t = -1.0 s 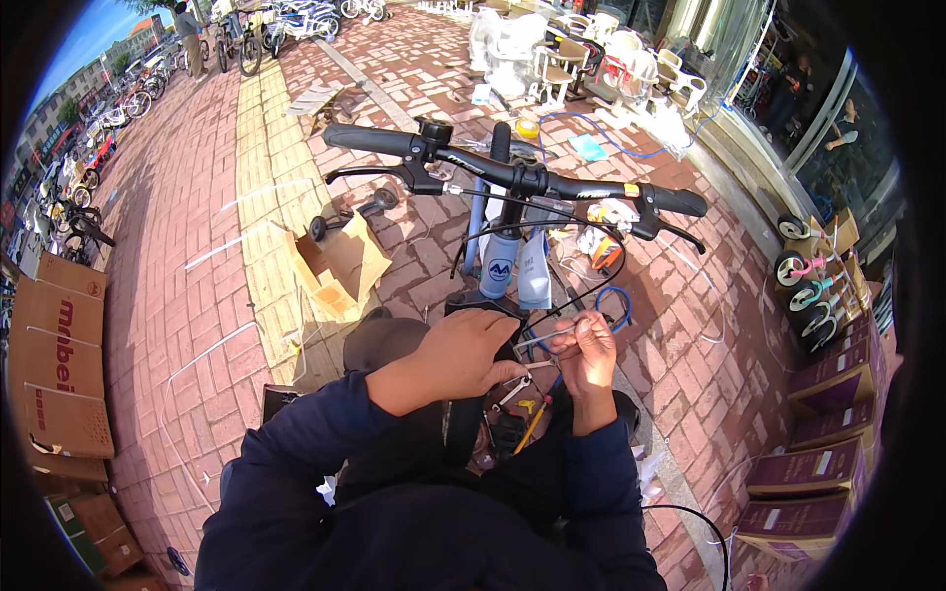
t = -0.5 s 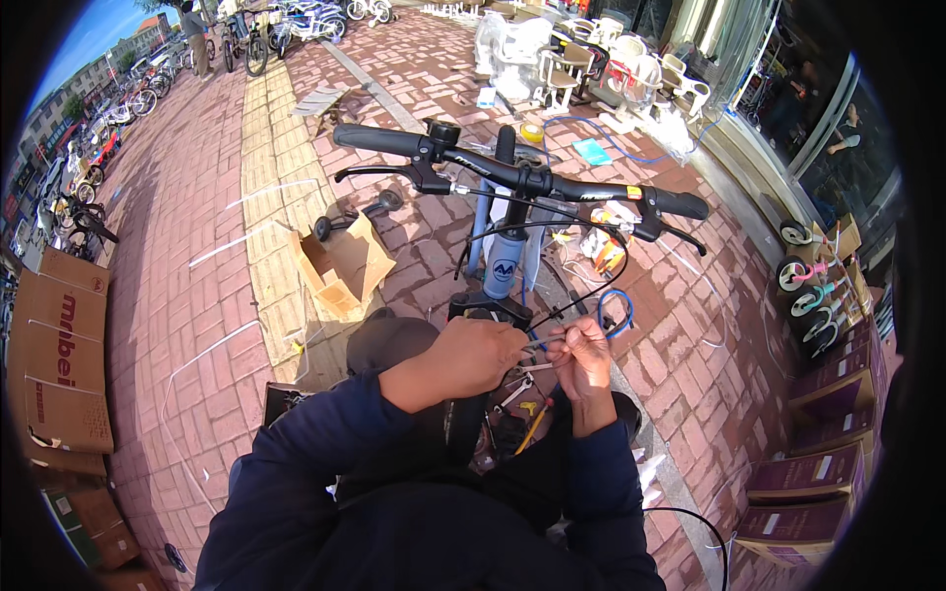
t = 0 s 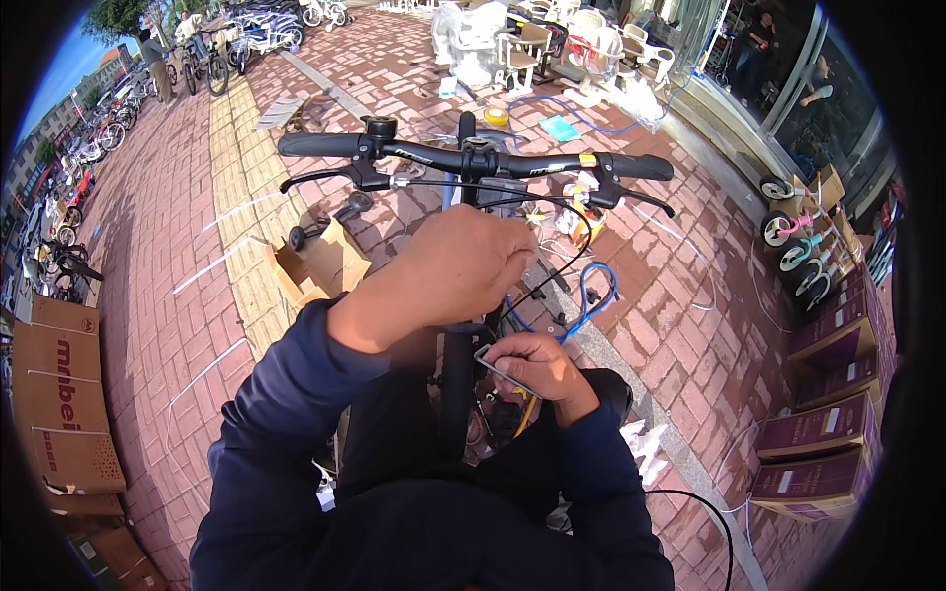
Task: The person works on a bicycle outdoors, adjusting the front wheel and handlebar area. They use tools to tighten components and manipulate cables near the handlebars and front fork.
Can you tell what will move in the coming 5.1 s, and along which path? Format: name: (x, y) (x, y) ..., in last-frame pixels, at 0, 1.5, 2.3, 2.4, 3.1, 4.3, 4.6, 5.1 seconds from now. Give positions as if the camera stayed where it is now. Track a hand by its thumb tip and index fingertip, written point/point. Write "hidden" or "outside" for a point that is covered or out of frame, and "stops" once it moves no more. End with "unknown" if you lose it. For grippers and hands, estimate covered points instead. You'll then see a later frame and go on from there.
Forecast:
light blue bicycle with black handlebar: (467, 244) (422, 255) (420, 258) (420, 258) (423, 254) (443, 253) stops
left hand: (520, 260)/(509, 255) (422, 130)/(426, 130) (394, 137)/(414, 119) (395, 137)/(414, 119) (417, 127)/(424, 125) (456, 137)/(461, 137) (460, 135)/(462, 142) (461, 143)/(454, 142)
right hand: (497, 372)/(482, 363) (451, 171)/(452, 153) (471, 151)/(479, 137) (470, 151)/(478, 136) (462, 169)/(465, 165) (489, 158)/(496, 169) (493, 158)/(498, 166) (486, 162)/(485, 158)

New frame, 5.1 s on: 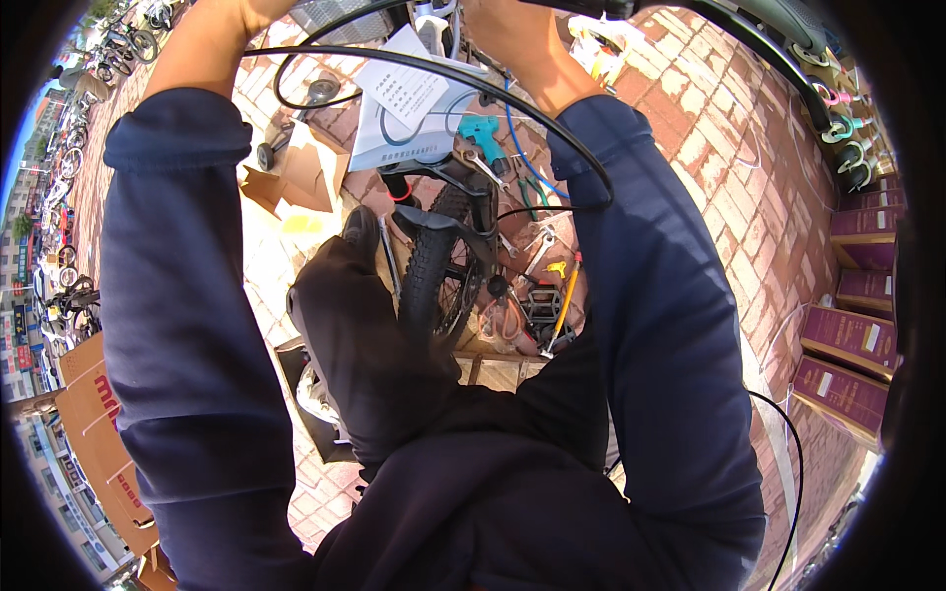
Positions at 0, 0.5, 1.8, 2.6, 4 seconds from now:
light blue bicycle with black handlebar: (415, 126) (435, 129) (419, 122) (396, 122) (451, 126)
right hand: outside (453, 28)/(440, 31) outside (483, 39)/(470, 43) (497, 22)/(489, 32)

